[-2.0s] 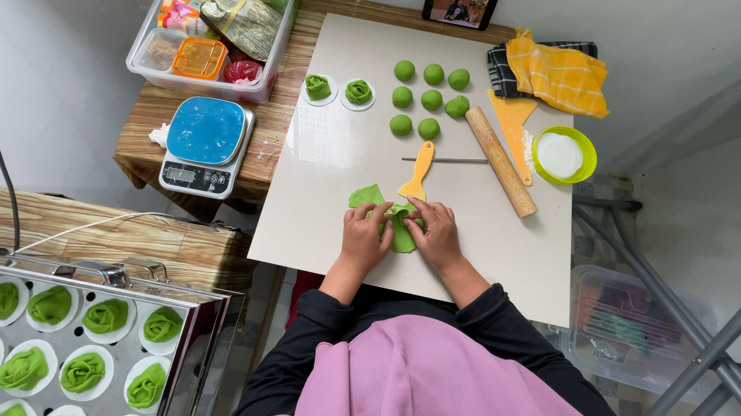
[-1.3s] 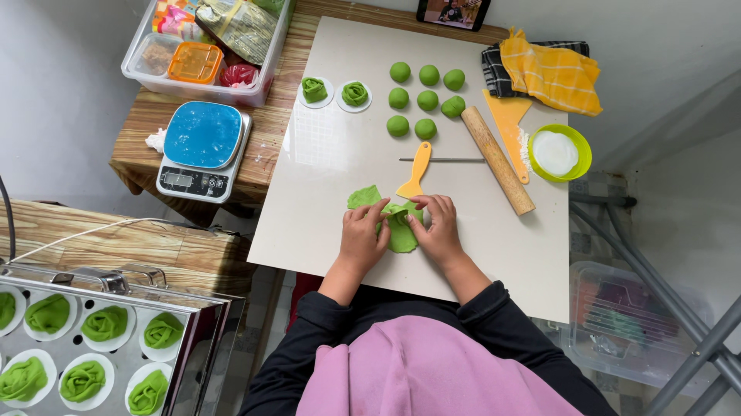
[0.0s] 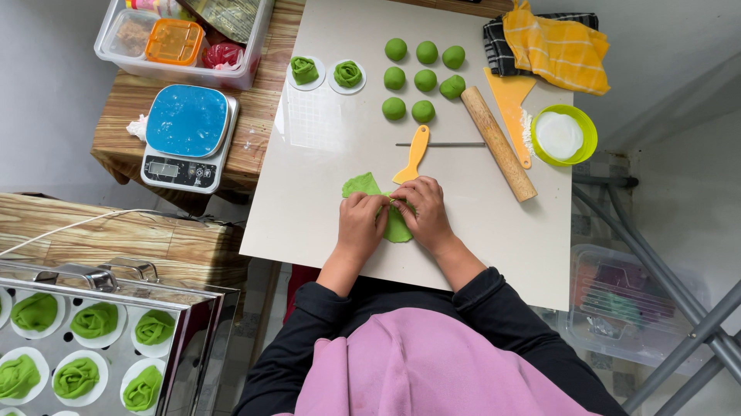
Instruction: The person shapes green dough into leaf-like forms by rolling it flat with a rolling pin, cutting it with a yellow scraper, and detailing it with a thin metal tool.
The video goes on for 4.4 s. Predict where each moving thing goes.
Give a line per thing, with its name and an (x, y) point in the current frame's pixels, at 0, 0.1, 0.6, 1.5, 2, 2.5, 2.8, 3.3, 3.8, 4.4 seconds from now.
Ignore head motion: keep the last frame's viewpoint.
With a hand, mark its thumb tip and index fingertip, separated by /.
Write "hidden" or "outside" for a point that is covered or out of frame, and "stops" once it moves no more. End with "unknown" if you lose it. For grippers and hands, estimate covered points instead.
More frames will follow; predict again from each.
left hand: (385, 206)/(387, 205) (386, 206)/(387, 205) (385, 207)/(384, 197) (386, 202)/(387, 199) (384, 205)/(383, 202) (386, 208)/(386, 207) (379, 205)/(382, 203) (370, 205)/(379, 201) (371, 206)/(380, 203) (397, 235)/(394, 226)
right hand: (392, 201)/(392, 197) (392, 202)/(392, 197) (395, 203)/(395, 189) (402, 203)/(403, 192) (408, 199)/(407, 193) (404, 202)/(403, 197) (420, 193)/(417, 190) (397, 246)/(402, 232) (394, 242)/(399, 236) (402, 227)/(406, 224)

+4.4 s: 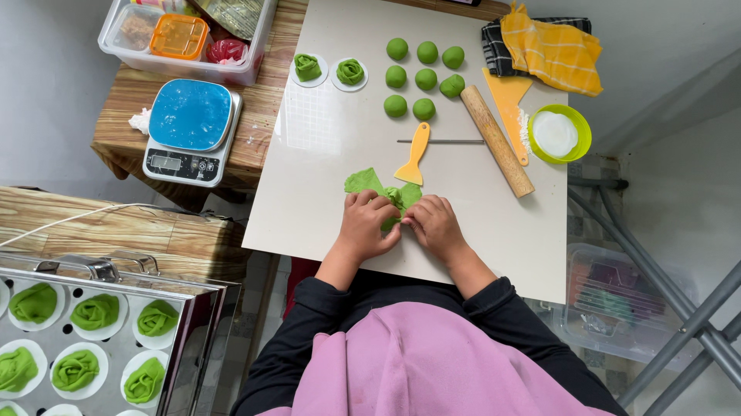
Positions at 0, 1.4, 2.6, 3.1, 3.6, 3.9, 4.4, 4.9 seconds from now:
left hand: (399, 226)/(396, 218) (382, 205)/(386, 200) (384, 188)/(385, 184) (383, 190)/(388, 186) (384, 193)/(389, 184) (383, 193)/(389, 182) (379, 197)/(385, 179) (378, 196)/(385, 179)
right hand: (404, 219)/(407, 216) (409, 211)/(412, 209) (410, 202)/(412, 201) stops

